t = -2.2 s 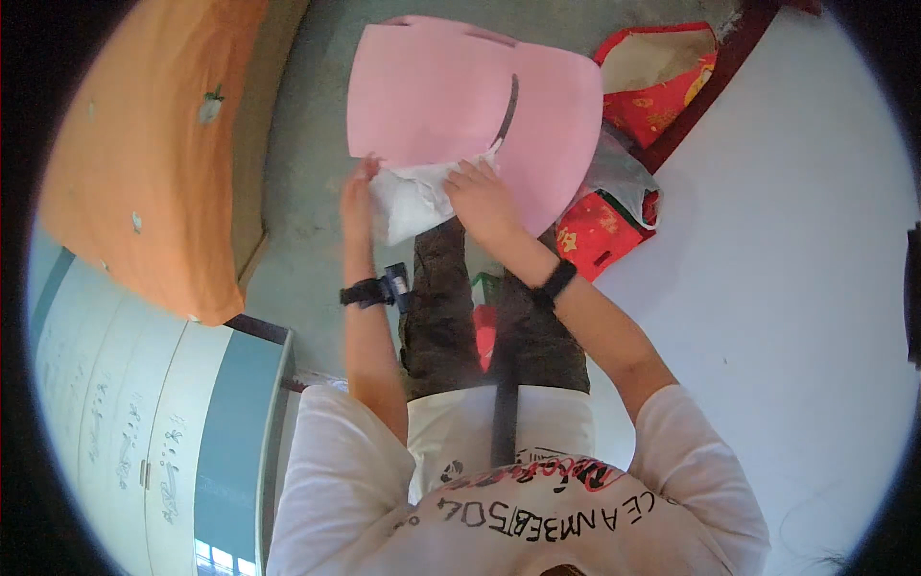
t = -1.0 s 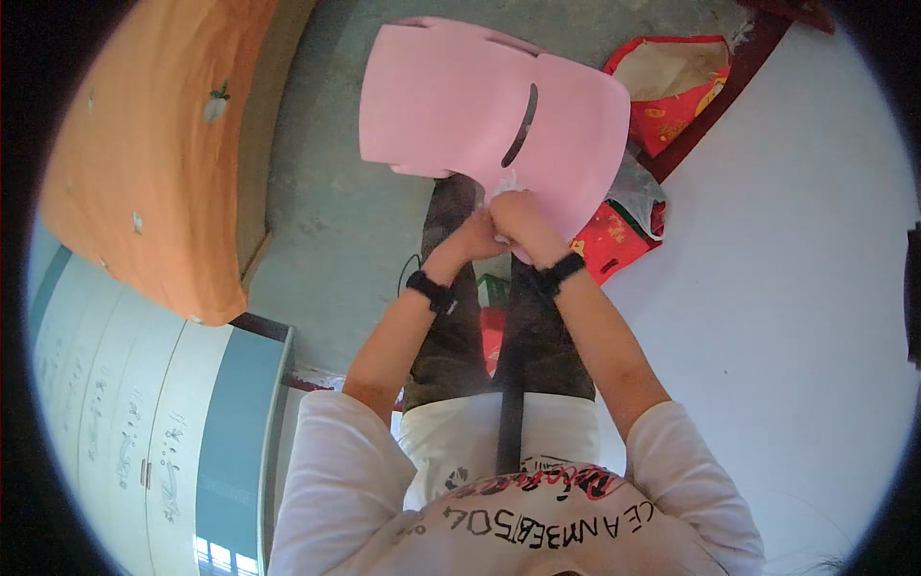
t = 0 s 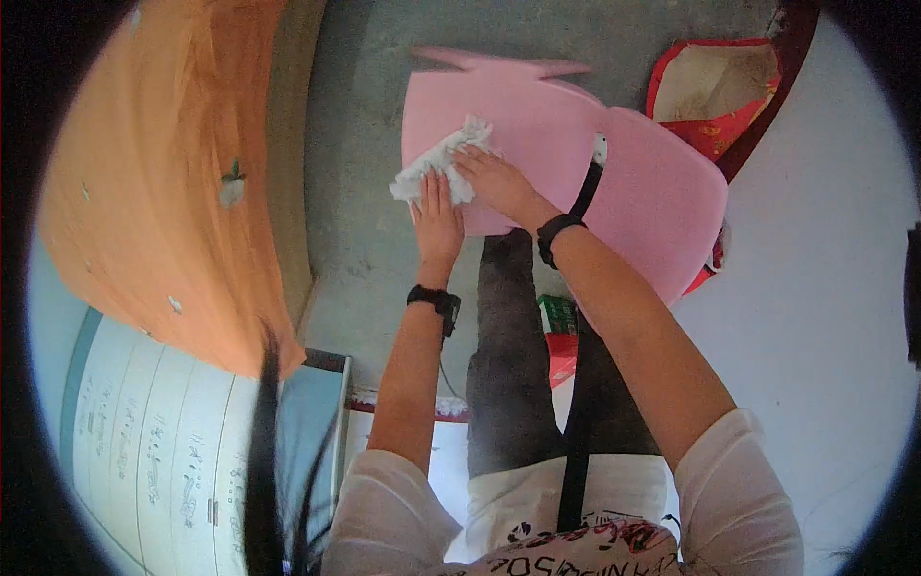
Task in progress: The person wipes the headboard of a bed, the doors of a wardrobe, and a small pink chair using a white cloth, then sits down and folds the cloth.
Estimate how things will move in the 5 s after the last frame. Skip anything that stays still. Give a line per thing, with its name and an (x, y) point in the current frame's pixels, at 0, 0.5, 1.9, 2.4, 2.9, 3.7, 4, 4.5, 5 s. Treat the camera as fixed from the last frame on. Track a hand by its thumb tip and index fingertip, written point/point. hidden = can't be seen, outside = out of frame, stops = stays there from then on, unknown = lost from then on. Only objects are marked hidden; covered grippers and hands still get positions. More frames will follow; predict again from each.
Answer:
white cloth: (442, 161) (434, 80) (482, 163) (481, 189) (423, 190) (393, 233) (390, 224) (493, 226) (424, 203)
left hand: (453, 203)/(440, 166) (515, 100)/(523, 72) (518, 201)/(519, 168) (511, 216)/(524, 193) (458, 210)/(459, 181) (429, 258)/(421, 231) (431, 231)/(406, 217) (526, 251)/(507, 228) (443, 213)/(415, 199)
right hand: (477, 175)/(460, 158) (531, 108)/(519, 80) (532, 185)/(528, 170) (544, 200)/(544, 193) (465, 191)/(467, 185) (443, 216)/(438, 212) (414, 212)/(408, 208) (535, 225)/(536, 220) (437, 202)/(429, 193)

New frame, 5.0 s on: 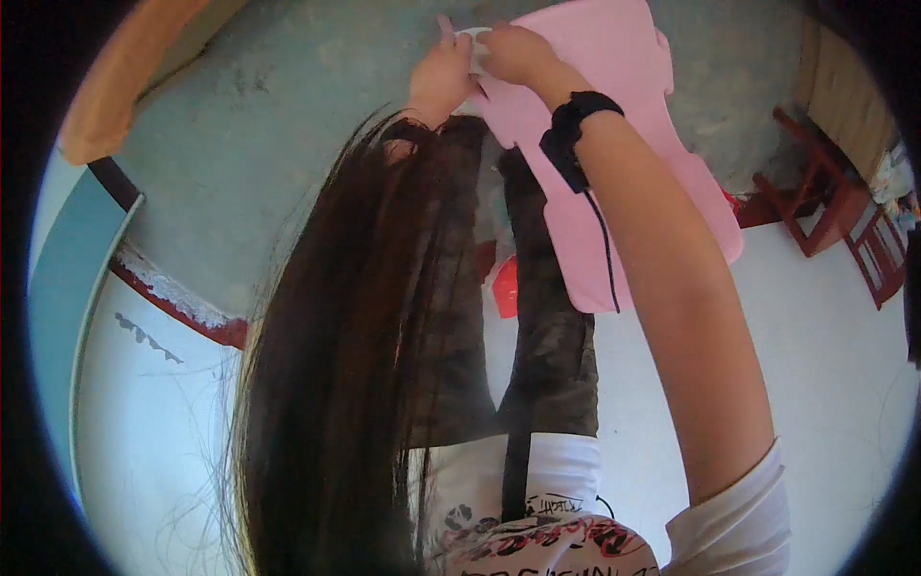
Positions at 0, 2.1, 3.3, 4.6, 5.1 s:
white cloth: (473, 52) hidden (587, 416) hidden hidden
left hand: (476, 77)/(473, 41) (554, 198)/(552, 186) (572, 407)/(564, 394) unknown
right hand: (489, 63)/(486, 50) (568, 183)/(567, 183) (561, 442)/(614, 402) (728, 19)/outside (894, 205)/(886, 195)

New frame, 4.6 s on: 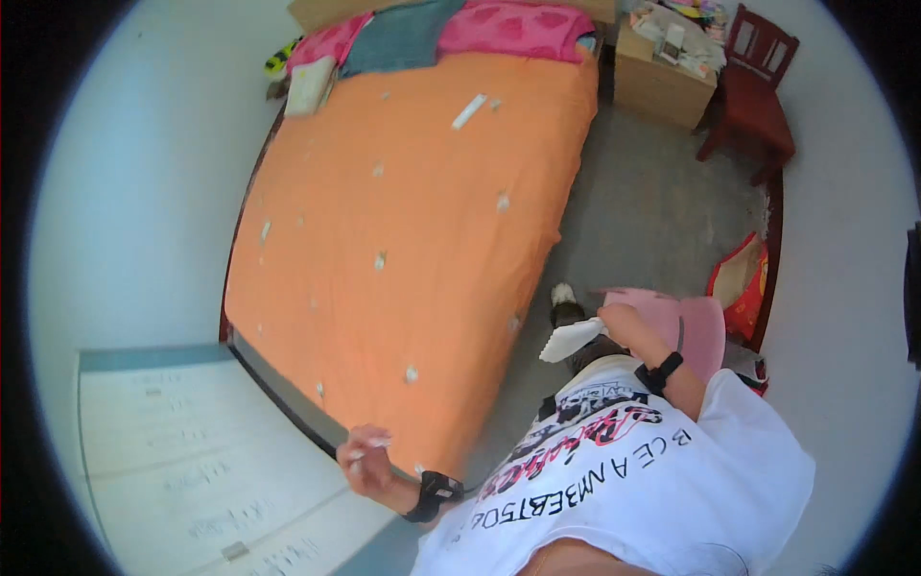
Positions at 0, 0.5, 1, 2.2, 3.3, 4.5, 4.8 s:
white cloth: (571, 338) (623, 234) (643, 236) (688, 40) outside (573, 3) outside
left hand: (353, 477)/(352, 461) (431, 80)/outside (145, 262)/(97, 361) (682, 32)/(684, 9) outside (555, 8)/(560, 8) outside
right hand: (603, 328)/(599, 323) (648, 262)/(651, 256) (661, 269)/(667, 265) (698, 67)/(691, 52) outside (583, 0)/outside outside

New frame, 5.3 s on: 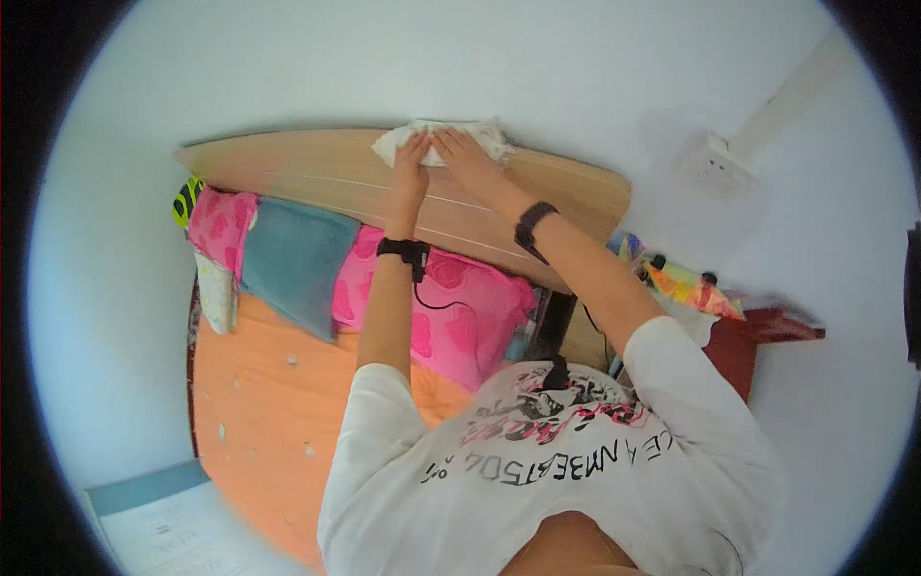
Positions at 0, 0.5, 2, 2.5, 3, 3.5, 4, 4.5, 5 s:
white cloth: (443, 140) (578, 174) (555, 230) (571, 201) (486, 159) (496, 210) (420, 158) (454, 173) (362, 183)
left hand: (418, 168)/(433, 142) (551, 196)/(579, 171) (574, 260)/(556, 226) (576, 242)/(582, 205) (512, 195)/(499, 162) (517, 232)/(490, 210) (452, 164)/(420, 157) (482, 185)/(450, 165) (375, 189)/(362, 185)
right hand: (453, 164)/(440, 139) (588, 213)/(587, 182) (573, 250)/(568, 234) (591, 242)/(590, 222) (510, 192)/(503, 175) (501, 227)/(492, 215) (445, 170)/(429, 164) (478, 180)/(464, 171) (371, 188)/(361, 183)

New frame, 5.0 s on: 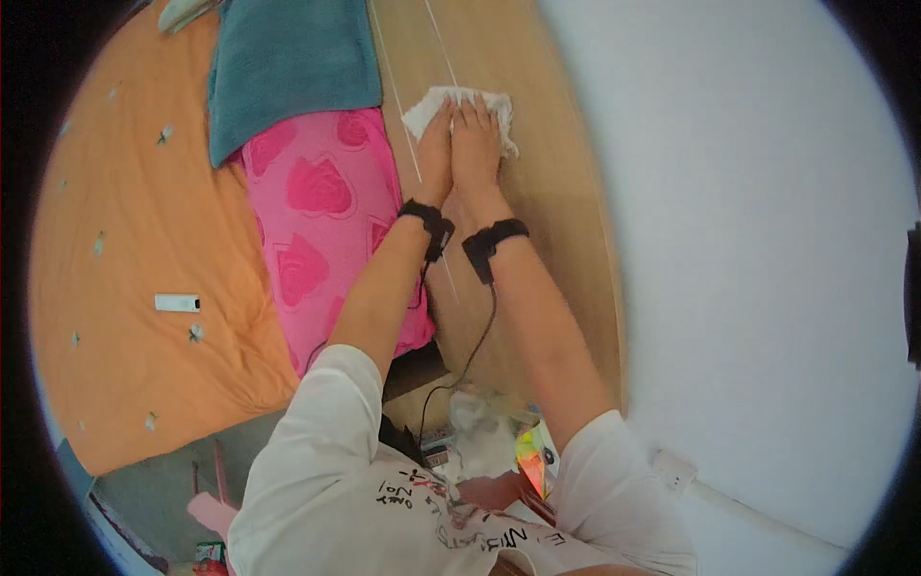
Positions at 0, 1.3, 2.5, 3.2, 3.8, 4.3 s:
white cloth: (460, 108) (480, 272) (529, 340) (532, 372) (547, 383) (387, 454)
left hand: (458, 129)/(456, 107) (486, 305)/(488, 277) (499, 358)/(524, 336) (502, 394)/(532, 379) (525, 418)/(557, 405) (375, 462)/(382, 440)
right hand: (461, 126)/(461, 108) (484, 304)/(479, 291) (525, 384)/(534, 370) (526, 410)/(531, 399) (544, 427)/(551, 415) (402, 457)/(395, 444)

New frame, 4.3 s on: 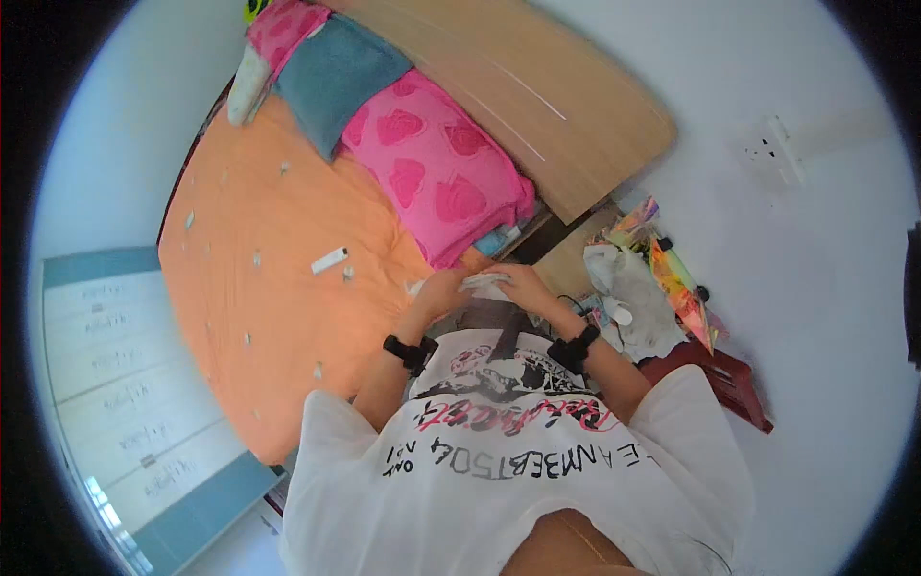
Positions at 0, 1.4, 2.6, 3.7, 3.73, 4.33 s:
white cloth: (482, 284) (450, 292) (412, 220) (439, 295) (440, 293) (443, 271)
pink pillow with heart-patterned cover: (436, 166) (424, 166) (398, 155) (420, 183) (418, 182) (411, 168)
left hand: (470, 292)/(475, 271) (446, 282)/(443, 282) (403, 198)/(418, 194) (426, 282)/(422, 282) (425, 283)/(419, 282) (438, 251)/(427, 227)
right hand: (498, 283)/(487, 270) (527, 207)/(529, 219) (457, 197)/(454, 198) (534, 216)/(542, 205) (527, 212)/(534, 200) (498, 194)/(497, 178)

